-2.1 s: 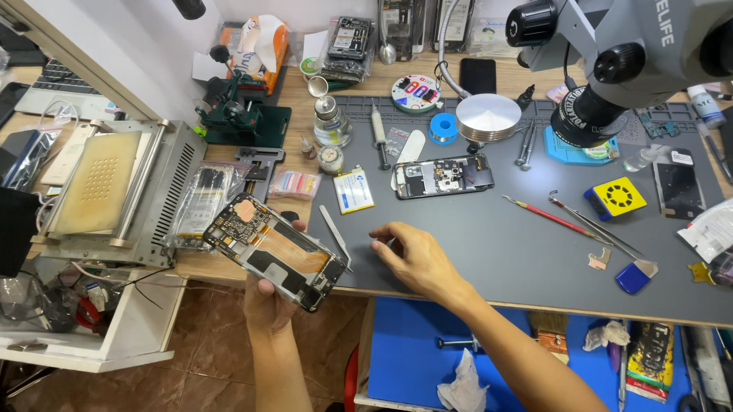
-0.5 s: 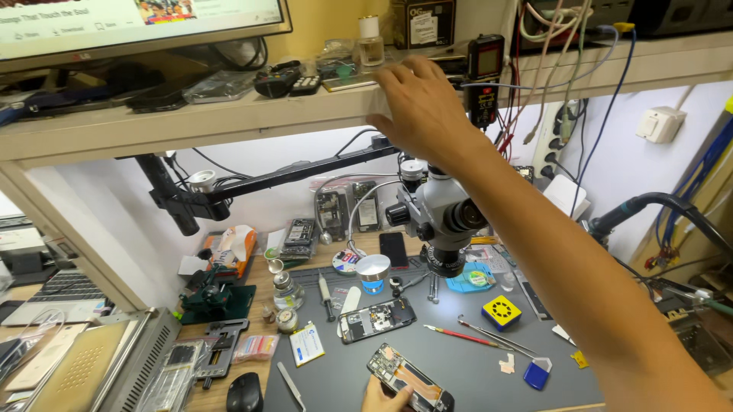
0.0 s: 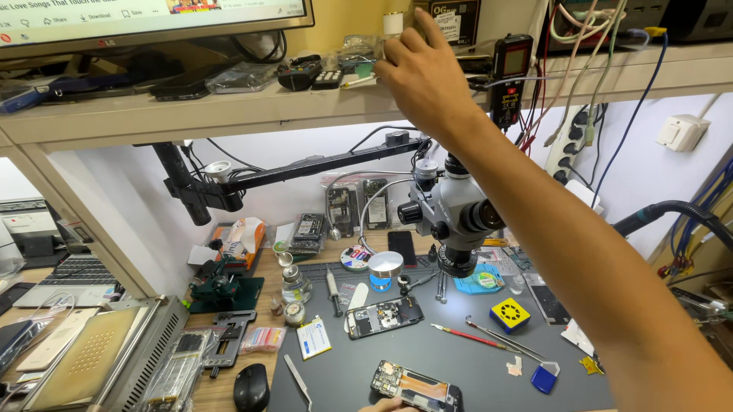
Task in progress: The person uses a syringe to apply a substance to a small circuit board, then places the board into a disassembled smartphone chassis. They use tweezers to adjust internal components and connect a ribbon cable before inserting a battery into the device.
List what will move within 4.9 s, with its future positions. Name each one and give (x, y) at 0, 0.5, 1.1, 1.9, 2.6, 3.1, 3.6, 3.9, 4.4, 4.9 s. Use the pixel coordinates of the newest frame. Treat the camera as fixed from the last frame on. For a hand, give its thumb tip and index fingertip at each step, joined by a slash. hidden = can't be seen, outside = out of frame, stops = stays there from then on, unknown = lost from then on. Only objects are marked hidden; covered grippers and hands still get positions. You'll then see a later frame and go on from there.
open smartphone chassis with copper shield: (413, 388) (412, 397) (405, 389) (411, 376) (404, 379) (414, 377) (410, 363) (405, 359) (410, 367) (409, 368)
silver phone battery with green tab: (364, 76) (419, 215) (477, 363) (439, 365) (454, 357) (428, 381) (429, 367) (434, 367) (426, 377) (420, 378)

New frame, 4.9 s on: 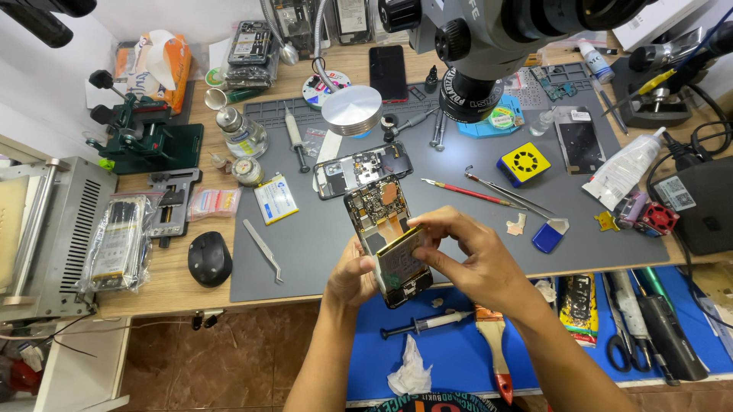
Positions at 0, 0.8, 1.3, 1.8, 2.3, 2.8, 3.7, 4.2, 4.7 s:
open smartphone chassis with copper shield: (388, 241) (389, 243) (393, 247) (408, 238) (406, 241) (407, 244) (401, 245) (398, 242) (396, 228)
silver phone battery with green tab: (402, 259) (403, 260) (400, 261) (413, 250) (415, 258) (416, 261) (409, 261) (406, 256) (405, 236)
left hand: (381, 258)/(404, 217) (375, 256)/(405, 219) (382, 271)/(412, 217) (400, 234)/(415, 226) (411, 237)/(417, 218) (415, 242)/(420, 219) (406, 238)/(410, 226) (400, 232)/(403, 216) (380, 227)/(382, 199)
right hand: (415, 253)/(412, 220) (421, 243)/(419, 221) (414, 252)/(423, 201) (418, 245)/(430, 206) (425, 230)/(424, 218) (425, 228)/(419, 224) (415, 227)/(421, 231) (411, 224)/(413, 218) (402, 269)/(423, 217)

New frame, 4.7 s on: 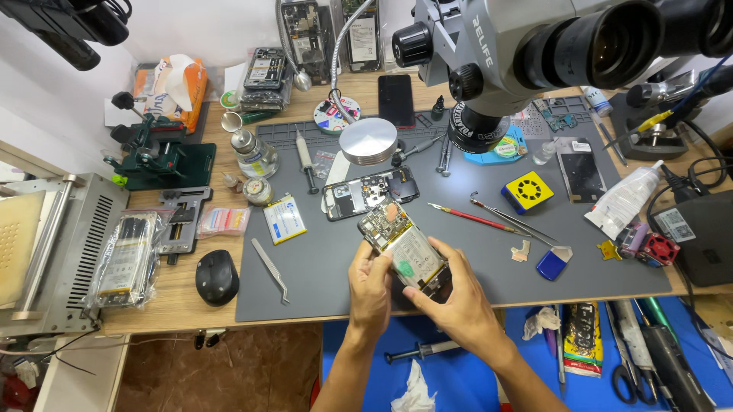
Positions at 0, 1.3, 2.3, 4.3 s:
open smartphone chassis with copper shield: (404, 251) (408, 257) (403, 256) (316, 287)
silver phone battery with green tab: (413, 259) (416, 264) (415, 261) (331, 287)
beige charging cable: hidden hidden outside (525, 140)
left hand: (389, 249)/(391, 222) (381, 244)/(391, 231) (421, 253)/(421, 226) (330, 281)/(326, 243)
right hand: (410, 292)/(431, 240) (410, 295)/(439, 241) (578, 181)/(571, 165) (515, 397)/(490, 397)

